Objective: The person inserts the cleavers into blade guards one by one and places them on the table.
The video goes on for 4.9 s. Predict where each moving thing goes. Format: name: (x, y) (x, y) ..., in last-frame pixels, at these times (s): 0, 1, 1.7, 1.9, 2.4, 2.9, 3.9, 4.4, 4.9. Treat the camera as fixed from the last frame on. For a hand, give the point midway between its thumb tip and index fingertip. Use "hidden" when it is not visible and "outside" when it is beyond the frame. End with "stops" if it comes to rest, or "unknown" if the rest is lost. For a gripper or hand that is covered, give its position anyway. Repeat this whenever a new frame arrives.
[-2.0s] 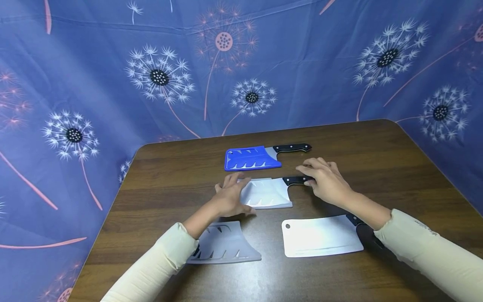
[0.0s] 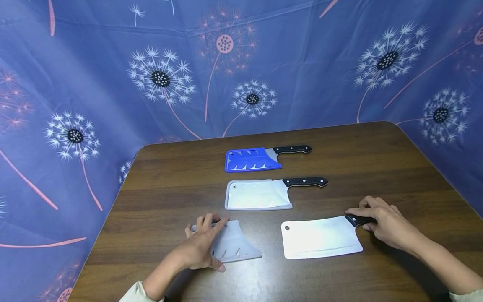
large steel cleaver with black handle: (333, 236) (332, 224) (329, 205) (328, 201) (327, 195) (324, 197) (325, 202) (313, 207) (307, 206)
translucent gray blade guard: (224, 242) (227, 237) (230, 219) (229, 213) (231, 206) (232, 205) (234, 206) stops
left hand: (230, 245) (231, 238) (234, 220) (233, 216) (234, 208) (235, 207) (237, 209) (242, 210) (242, 210)
right hand: (363, 221) (371, 211) (375, 197) (376, 194) (374, 190) (371, 189) (374, 195) (359, 199) (354, 196)

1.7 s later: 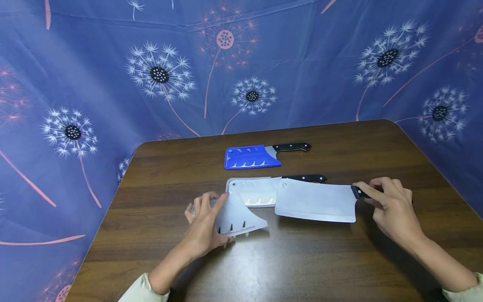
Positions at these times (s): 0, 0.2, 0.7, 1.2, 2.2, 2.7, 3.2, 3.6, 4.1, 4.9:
large steel cleaver with black handle: (329, 202) (328, 199) (327, 192) (324, 195) (325, 199) (313, 205) (307, 204) (299, 206) (279, 209) (269, 213)
translucent gray blade guard: (229, 216) (229, 211) (231, 204) (232, 203) (234, 204) (236, 207) (236, 207) (243, 210) (250, 211) (255, 216)
left hand: (234, 218) (233, 213) (234, 206) (235, 205) (237, 206) (242, 208) (242, 208) (249, 211) (256, 212) (262, 217)
right hand: (374, 195) (375, 192) (374, 188) (370, 187) (374, 192) (359, 197) (354, 194) (344, 193) (322, 197) (309, 202)

